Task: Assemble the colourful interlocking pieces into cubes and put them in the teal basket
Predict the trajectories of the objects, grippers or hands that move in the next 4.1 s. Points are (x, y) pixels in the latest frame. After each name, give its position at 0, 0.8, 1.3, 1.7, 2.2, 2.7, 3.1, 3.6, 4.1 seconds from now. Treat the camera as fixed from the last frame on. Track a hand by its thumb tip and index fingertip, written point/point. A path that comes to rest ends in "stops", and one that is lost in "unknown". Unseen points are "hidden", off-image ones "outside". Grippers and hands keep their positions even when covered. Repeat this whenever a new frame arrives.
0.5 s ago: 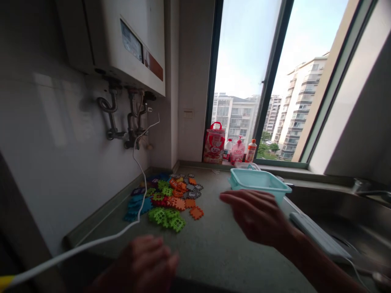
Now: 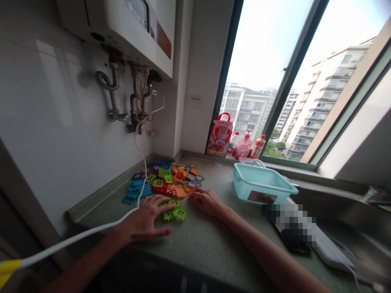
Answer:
green interlocking piece: (179, 214) (215, 206) (219, 205) (218, 199) (219, 197) (214, 199) (221, 199) (224, 198) (225, 200)
left hand: (171, 235)/(178, 207) (186, 208)/(186, 198) (196, 231)/(203, 221) (195, 191)/(200, 195) (199, 205)/(204, 198) (197, 205)/(203, 199) (203, 201)/(205, 196) (200, 201)/(202, 193) (196, 206)/(195, 200)
right hand: (195, 200)/(190, 199) (212, 216)/(208, 202) (220, 216)/(215, 198) (221, 210)/(218, 202) (225, 205)/(221, 195) (215, 207)/(213, 200) (220, 206)/(220, 201) (226, 203)/(224, 197) (228, 208)/(219, 195)

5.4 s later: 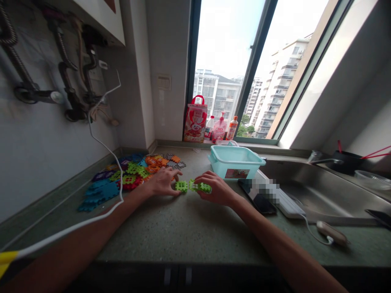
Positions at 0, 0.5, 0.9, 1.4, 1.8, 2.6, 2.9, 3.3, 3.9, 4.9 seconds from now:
green interlocking piece: (203, 188) (206, 184) (206, 186) (191, 189) (189, 190) (189, 190) (189, 190) (192, 192) (191, 193) hidden
green interlocking piece: (181, 186) (187, 191) (187, 191) (186, 193) hidden hidden hidden hidden hidden hidden
left hand: (180, 193)/(183, 177) (184, 199)/(189, 178) (184, 199)/(189, 172) (184, 198)/(189, 170) (184, 198)/(188, 174) (181, 199)/(179, 193) (180, 195)/(183, 187) (176, 195)/(181, 197) (168, 177)/(170, 182) (162, 175)/(164, 177)
right hand: (198, 193)/(193, 186) (201, 189)/(197, 179) (205, 191)/(202, 182) (192, 194)/(188, 187) (194, 191)/(191, 180) (200, 197)/(201, 196) (197, 198)/(198, 195) (199, 186)/(195, 175) (187, 200)/(184, 186) unknown

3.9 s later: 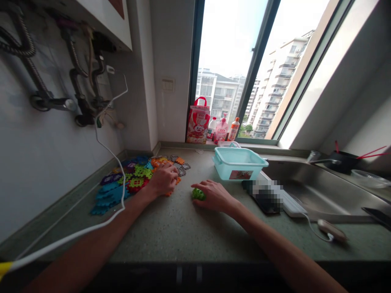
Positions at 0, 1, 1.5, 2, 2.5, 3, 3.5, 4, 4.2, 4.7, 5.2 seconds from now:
green interlocking piece: hidden hidden hidden hidden (136, 168) (140, 168) (137, 168) (191, 193) (187, 198) (192, 198) (193, 197)
green interlocking piece: (145, 173) (145, 173) (145, 173) (145, 173) (145, 173) (145, 173) (145, 173) (145, 173) (145, 173) (145, 173) (153, 177)
left hand: (175, 179)/(177, 184) (170, 177)/(171, 178) (155, 168)/(158, 166) (130, 177)/(125, 176) (140, 169)/(132, 167) (145, 175)/(137, 170) (140, 173)/(137, 168) (201, 201)/(197, 184) (188, 186)/(183, 178) (140, 187)/(138, 179) (156, 183)/(149, 177)

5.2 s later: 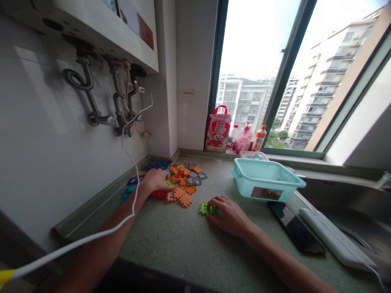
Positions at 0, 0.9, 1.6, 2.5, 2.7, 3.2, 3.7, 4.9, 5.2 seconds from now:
green interlocking piece: (206, 209) (208, 208) (208, 208) (209, 209) (209, 209) (209, 208) (217, 201) (209, 216) (209, 215)
green interlocking piece: (169, 183) (169, 179) (173, 185) (173, 182) (167, 181) (169, 181) (184, 185) (204, 213) (205, 214)
left hand: (172, 189)/(167, 182) (170, 183)/(166, 180) (171, 189)/(174, 182) (173, 187)/(174, 180) (168, 181)/(164, 177) (172, 187)/(166, 182) (189, 193)/(189, 182) (204, 224)/(215, 191) (205, 226)/(215, 192)
right hand: (210, 216)/(208, 208) (212, 216)/(209, 209) (213, 216)/(210, 209) (214, 216)/(210, 210) (214, 216)/(210, 209) (214, 216)/(211, 209) (220, 206)/(217, 201) (213, 225)/(207, 214) (213, 227)/(207, 215)

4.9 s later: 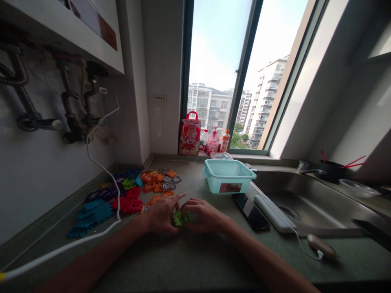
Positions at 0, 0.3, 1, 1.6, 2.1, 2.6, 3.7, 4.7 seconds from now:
green interlocking piece: hidden hidden (127, 184) (129, 184) (130, 184) (129, 171) (181, 210) (181, 212)
left hand: (177, 229)/(187, 195) (178, 232)/(188, 195) (174, 231)/(173, 220) (151, 188)/(148, 186) (129, 189)/(132, 183) (130, 173)/(130, 171) (131, 181)/(133, 180) (127, 173)/(128, 172)
right hand: (186, 228)/(180, 218) (186, 231)/(180, 220) (187, 229)/(189, 222) (192, 221)/(188, 209) (193, 217)/(189, 212) (195, 209)/(190, 204) (182, 216)/(184, 206) (180, 217)/(182, 209)

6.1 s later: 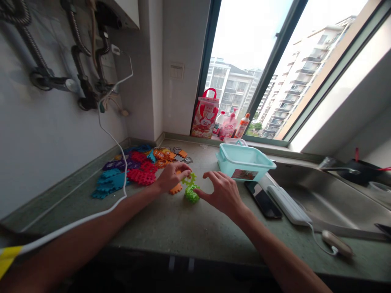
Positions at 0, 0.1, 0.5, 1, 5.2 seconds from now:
green interlocking piece: (189, 179) (195, 186) (194, 188) (193, 193) (193, 193)
left hand: (191, 171)/(192, 172) (195, 175)/(196, 177) (194, 171)/(195, 170) (153, 159)/(154, 154) unknown

